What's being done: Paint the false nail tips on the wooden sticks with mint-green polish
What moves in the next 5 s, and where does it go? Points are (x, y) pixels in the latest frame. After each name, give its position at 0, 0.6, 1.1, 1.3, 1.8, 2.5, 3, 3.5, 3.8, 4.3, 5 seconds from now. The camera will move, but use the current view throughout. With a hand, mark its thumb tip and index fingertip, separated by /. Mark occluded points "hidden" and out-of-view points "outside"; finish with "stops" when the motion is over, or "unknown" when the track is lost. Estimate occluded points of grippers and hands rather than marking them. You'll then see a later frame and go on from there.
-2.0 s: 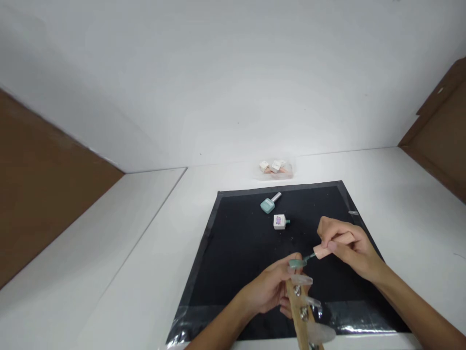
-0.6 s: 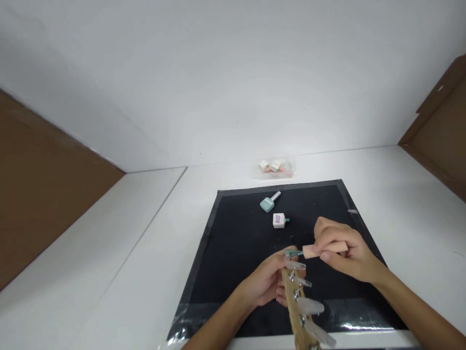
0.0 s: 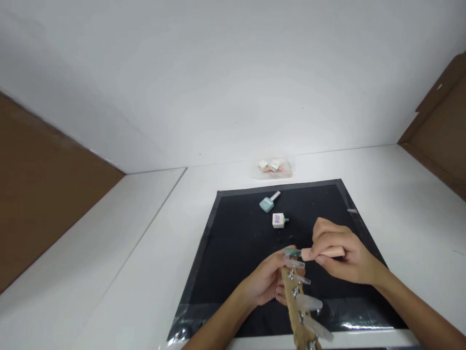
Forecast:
wooden nail tip stand: (298, 303) (301, 305) (318, 297) (317, 281) stops
pink polish brush cap: (321, 253) (325, 251) (334, 235) (338, 238) (325, 244) (326, 255) (323, 247) (326, 240) (324, 241) (325, 260) (322, 249)
left hand: (295, 260)/(291, 264) (297, 259)/(291, 265) (296, 261)/(289, 269) (295, 264)/(291, 273) (298, 271)/(295, 277) (301, 272)/(298, 277) (300, 274)/(298, 278) (300, 274)/(298, 280) (299, 272)/(296, 277) stops
right hand: (316, 253)/(311, 263) (318, 252)/(314, 263) (332, 236)/(326, 238) (335, 242)/(329, 242) (319, 246)/(317, 255) (317, 255)/(321, 266) (315, 246)/(320, 260) (318, 243)/(320, 255) (316, 247)/(318, 255) (316, 261)/(317, 266) (315, 252)/(315, 260)

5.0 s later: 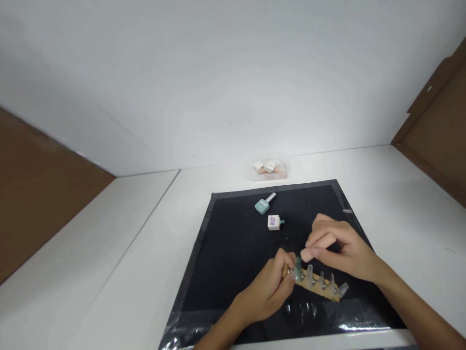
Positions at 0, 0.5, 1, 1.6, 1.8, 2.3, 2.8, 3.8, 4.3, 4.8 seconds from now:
wooden nail tip stand: (315, 283) (317, 294) (315, 298) (312, 310) (311, 310) (321, 279) (311, 256) stops
pink polish brush cap: (317, 247) (322, 247) (316, 250) (322, 247) (317, 241) (324, 219) (327, 212) (330, 215) (337, 248) (324, 242)
white square polish bottle: (274, 223) (274, 223) (274, 223) (274, 223) (274, 223) (274, 223) (274, 223) (278, 226) (283, 243) (271, 236)
left hand: (295, 269)/(290, 276) (290, 264)/(286, 274) (286, 263)/(284, 273) (287, 265)/(283, 276) (286, 270)/(282, 279) (296, 274)/(290, 275) (295, 257)/(293, 242) (274, 233)/(275, 220) (282, 254)/(284, 231) (266, 243)/(271, 218)
right hand: (311, 250)/(310, 258) (312, 251)/(309, 253) (309, 252)/(307, 254) (313, 246)/(310, 247) (312, 241)/(309, 244) (319, 214)/(319, 225) (323, 206)/(324, 217) (326, 210)/(323, 223) (332, 251)/(323, 242) (318, 240)/(311, 237)

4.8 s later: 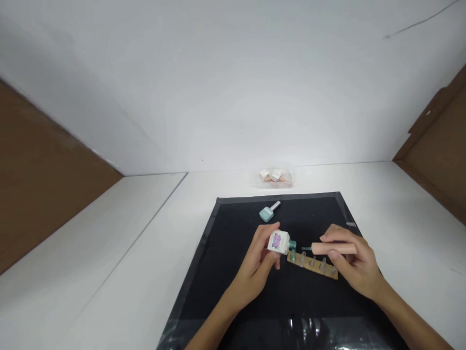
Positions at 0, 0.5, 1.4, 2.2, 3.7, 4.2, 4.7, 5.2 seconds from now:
pink polish brush cap: (332, 249) (328, 246) (326, 239) (338, 226) (350, 220) stops
white square polish bottle: (280, 242) (283, 242) (284, 244) (281, 237) (282, 238) (283, 218) (283, 213) (284, 213)
left hand: (276, 248)/(281, 224) (280, 248)/(284, 223) (281, 250)/(288, 227) (278, 245)/(282, 228) (282, 246)/(286, 234) (276, 220)/(289, 217) (278, 214)/(291, 213) (273, 226)/(293, 207)
right hand: (326, 247)/(320, 244) (323, 251)/(317, 246) (326, 231)/(320, 244) (340, 217)/(329, 225) (355, 211)/(342, 218) stops

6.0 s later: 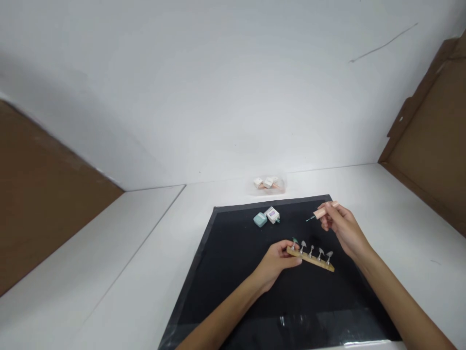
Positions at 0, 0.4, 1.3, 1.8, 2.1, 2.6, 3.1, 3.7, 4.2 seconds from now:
wooden nail tip stand: (311, 259) (316, 258) (298, 266) stops
pink polish brush cap: (323, 211) (325, 211) (312, 227) (304, 230) (309, 228) (311, 230) (306, 237) stops
left hand: (305, 261)/(299, 251) (311, 257)/(307, 247) (286, 249)/(288, 244) (283, 245)/(285, 248) (284, 245)/(284, 249) (285, 245)/(285, 248) (283, 245)/(284, 248) (288, 248)/(285, 252) (290, 250)/(288, 253)
right hand: (324, 203)/(319, 211) (325, 203)/(321, 211) (313, 222)/(306, 226) (304, 231)/(297, 233) (310, 228)/(303, 228) (314, 229)/(307, 235) (300, 239)/(297, 240) (306, 241)/(300, 239) (303, 240)/(299, 244)

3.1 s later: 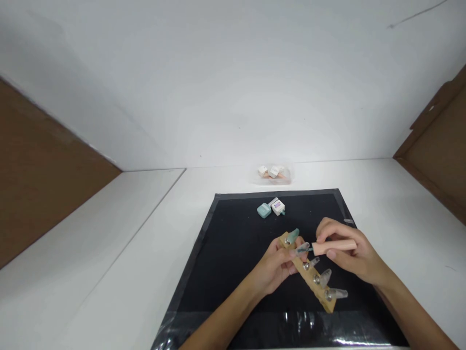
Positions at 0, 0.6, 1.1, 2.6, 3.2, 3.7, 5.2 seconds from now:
wooden nail tip stand: (309, 272) (310, 273) (310, 273) (314, 275) (314, 277) (315, 280) (308, 277)
pink polish brush cap: (332, 247) (337, 245) (336, 248) (333, 243) (330, 247) (310, 219) (320, 214)
left hand: (301, 252)/(299, 253) (307, 256)/(300, 258) (310, 259)/(303, 259) (319, 268)/(307, 264) (319, 270)/(307, 265) (318, 270)/(307, 265) (311, 262)/(304, 257)
right hand: (325, 249)/(319, 248) (333, 252)/(324, 248) (329, 250)/(322, 255) (323, 247)/(330, 261) (322, 250)/(331, 264) (308, 221)/(303, 215) (323, 207)/(316, 221)

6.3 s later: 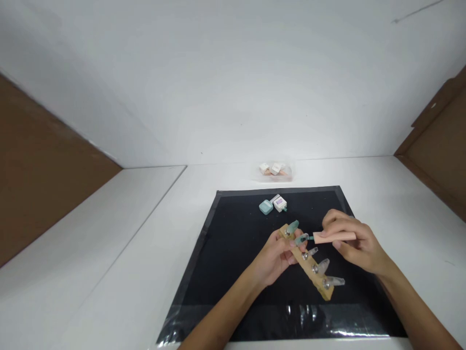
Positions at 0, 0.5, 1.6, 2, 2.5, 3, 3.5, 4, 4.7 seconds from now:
wooden nail tip stand: (307, 262) (305, 260) (288, 247) (277, 247) (280, 249) (299, 258) (303, 265) (306, 265) (309, 265)
pink polish brush cap: (332, 236) (335, 236) (317, 215) (303, 215) (304, 213) (334, 226) (341, 240) (335, 246) (337, 248)
left hand: (302, 242)/(298, 240) (301, 242)/(298, 240) (279, 227)/(277, 228) (266, 222)/(262, 229) (271, 225)/(266, 231) (291, 237)/(291, 234) (299, 243)/(295, 243) (302, 244)/(299, 246) (306, 247)/(300, 250)
right hand: (331, 238)/(319, 238) (332, 239)/(319, 241) (318, 215)/(310, 212) (302, 216)/(295, 212) (304, 212)/(297, 212) (335, 224)/(322, 222) (333, 245)/(322, 243) (336, 247)/(319, 246) (337, 250)/(324, 250)

